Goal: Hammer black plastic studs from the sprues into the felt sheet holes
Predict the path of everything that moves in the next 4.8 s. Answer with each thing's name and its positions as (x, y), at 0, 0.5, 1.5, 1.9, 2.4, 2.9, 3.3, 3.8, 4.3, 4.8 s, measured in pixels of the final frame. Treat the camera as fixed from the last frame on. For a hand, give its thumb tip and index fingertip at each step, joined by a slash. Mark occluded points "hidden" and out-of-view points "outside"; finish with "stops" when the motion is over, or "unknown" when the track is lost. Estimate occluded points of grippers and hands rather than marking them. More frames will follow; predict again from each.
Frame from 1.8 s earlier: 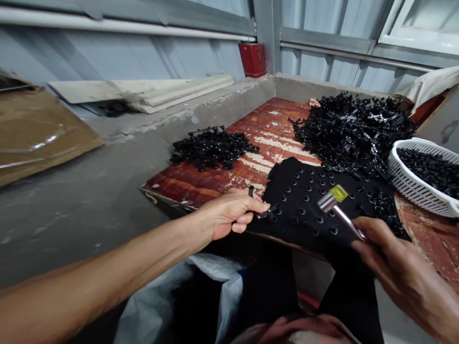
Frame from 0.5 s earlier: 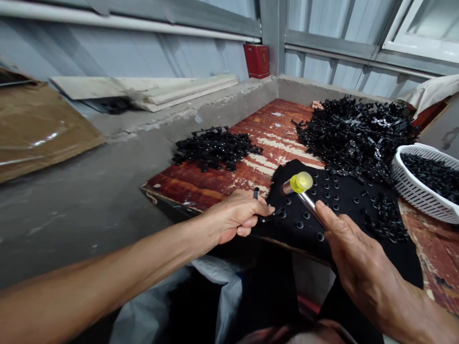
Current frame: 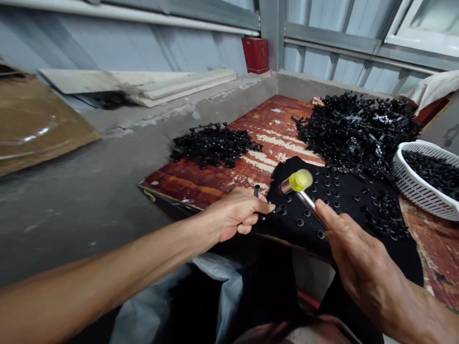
small mallet with yellow tip: (314, 208) (336, 220) (345, 234) (336, 232) (303, 208) (300, 205) (314, 200) (325, 214) (322, 217) (313, 207)
black plastic strap piece with ring ends: (261, 204) (262, 204) (260, 208) (259, 209) (259, 210) (259, 210) (261, 210) (261, 209) (266, 199) (269, 194)
right hand: (334, 247)/(309, 207) (348, 244)/(334, 212) (355, 260)/(343, 227) (347, 255)/(334, 224) (328, 240)/(303, 207) (329, 239)/(303, 203) (335, 241)/(309, 200) (335, 234)/(320, 204) (335, 239)/(317, 208) (332, 245)/(310, 204)

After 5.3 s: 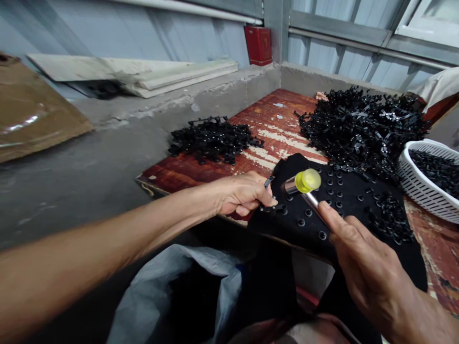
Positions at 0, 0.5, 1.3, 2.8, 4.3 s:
small mallet with yellow tip: (318, 208) (319, 210) (321, 218) (360, 258) (328, 227)
black plastic strap piece with ring ends: (269, 193) (268, 194) (261, 202) (281, 240) (282, 241)
left hand: (278, 207)/(270, 195) (278, 207)/(268, 196) (282, 206)/(265, 202) (297, 220)/(285, 230) (299, 221)/(285, 234)
right hand: (338, 250)/(311, 207) (337, 248)/(310, 208) (322, 239)/(310, 219) (350, 271)/(343, 261) (353, 271)/(331, 227)

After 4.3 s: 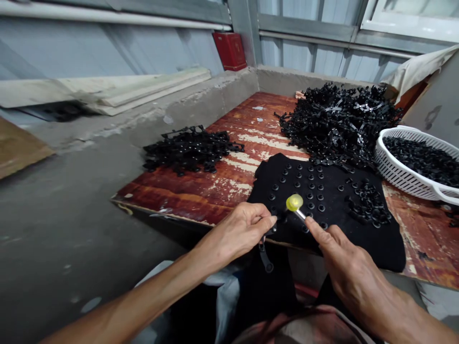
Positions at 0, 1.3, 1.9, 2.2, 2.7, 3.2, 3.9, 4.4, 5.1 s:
small mallet with yellow tip: (306, 221) (315, 239) (315, 238) (340, 230) (347, 244) (347, 247) (359, 255) (349, 250) (333, 232)
black plastic strap piece with ring ends: (263, 241) (270, 245) (278, 254) (289, 241) (297, 239) (298, 238) (298, 234) (299, 235) (298, 239)
left hand: (279, 219)/(267, 233) (284, 227)/(272, 232) (275, 262)/(279, 249) (291, 239)/(293, 253) (296, 230)/(294, 250) (298, 230)/(298, 247) (299, 228)/(294, 249) (299, 232)/(296, 249) (301, 234)/(295, 249)
right hand: (333, 259)/(308, 220) (309, 260)/(304, 247) (307, 256)/(305, 259) (330, 246)/(323, 240) (342, 256)/(332, 251) (344, 260)/(333, 255) (358, 269)/(345, 261) (355, 271)/(343, 240) (360, 277)/(337, 231)

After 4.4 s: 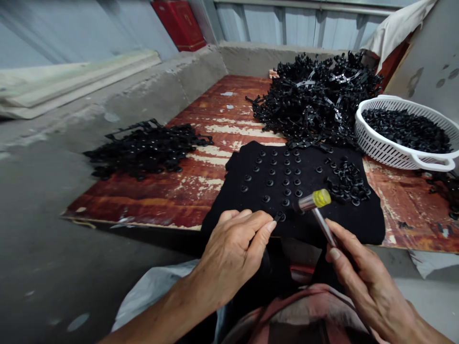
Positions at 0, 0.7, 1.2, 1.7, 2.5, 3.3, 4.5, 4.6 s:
small mallet with yellow tip: (326, 231) (305, 217) (304, 216) (339, 234) (326, 223) (333, 238) (327, 238) (325, 238)
black plastic strap piece with ring ends: (272, 225) (272, 228) (273, 229) (262, 235) (256, 230) (258, 236) stops
left hand: (270, 221)/(271, 238) (273, 223)/(271, 238) (270, 222)/(270, 237) (271, 218)/(264, 234) (271, 217)/(265, 229) (268, 216)/(262, 233) stops
right hand: (332, 252)/(320, 223) (335, 258)/(306, 216) (329, 257)/(306, 213) (344, 257)/(336, 223) (341, 259)/(325, 214) (339, 266)/(330, 228) (335, 266)/(325, 229) (334, 265)/(322, 228)

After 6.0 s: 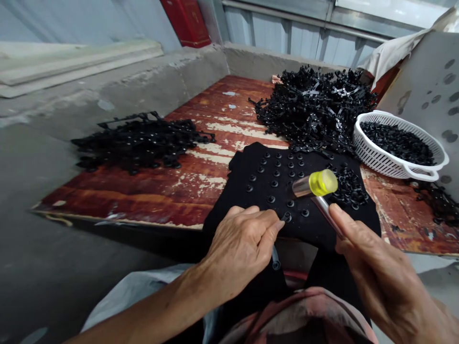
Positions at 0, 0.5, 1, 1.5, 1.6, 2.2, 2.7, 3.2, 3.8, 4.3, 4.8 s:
small mallet with yellow tip: (330, 215) (326, 220) (324, 220) (323, 209) (326, 210) (355, 223) (353, 225) (341, 217) (341, 218) (343, 223) (343, 223)
black plastic strap piece with ring ends: (276, 237) (278, 236) (279, 215) (291, 238) (293, 235) (288, 232) stops
left hand: (278, 220)/(273, 239) (277, 219)/(274, 235) (281, 213)/(280, 212) (310, 231)/(303, 234) (308, 226)/(299, 228) (309, 216)/(296, 222) (308, 215)/(296, 221) (306, 216)/(295, 222) (303, 214)/(295, 219) (308, 216)/(297, 222) (307, 216)/(296, 220)
right hand: (342, 256)/(319, 213) (338, 255)/(317, 215) (313, 246)/(306, 224) (312, 217)/(309, 221) (319, 216)/(315, 221) (349, 231)/(340, 231) (348, 234)/(338, 233) (350, 246)/(344, 208) (356, 249)/(346, 211) (352, 250)/(347, 216) (353, 250)/(348, 217)

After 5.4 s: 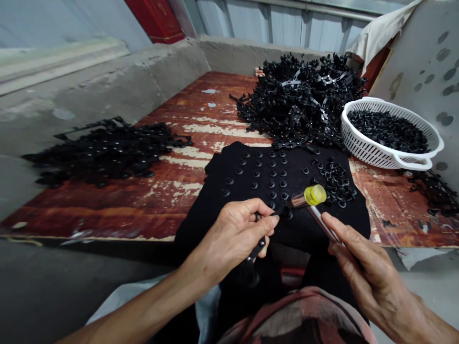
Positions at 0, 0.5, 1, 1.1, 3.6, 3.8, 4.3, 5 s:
small mallet with yellow tip: (324, 226) (323, 226) (322, 218) (333, 218) (352, 227) (349, 225) (348, 227) (353, 228)
black plastic strap piece with ring ends: hidden hidden hidden hidden hidden hidden (306, 146) (322, 223)
left hand: (284, 219)/(273, 224) (284, 221)/(275, 226) (281, 219)/(274, 225) (281, 220)/(274, 226) (306, 168)/(304, 171) (306, 174)/(304, 181) (296, 149)/(299, 140) (300, 253)/(326, 247)
right hand: (337, 254)/(326, 218) (336, 255)/(324, 220) (347, 255)/(325, 212) (349, 255)/(327, 211) (338, 225)/(331, 233) (338, 225)/(330, 228) (334, 227)/(328, 228) (343, 231)/(334, 229)

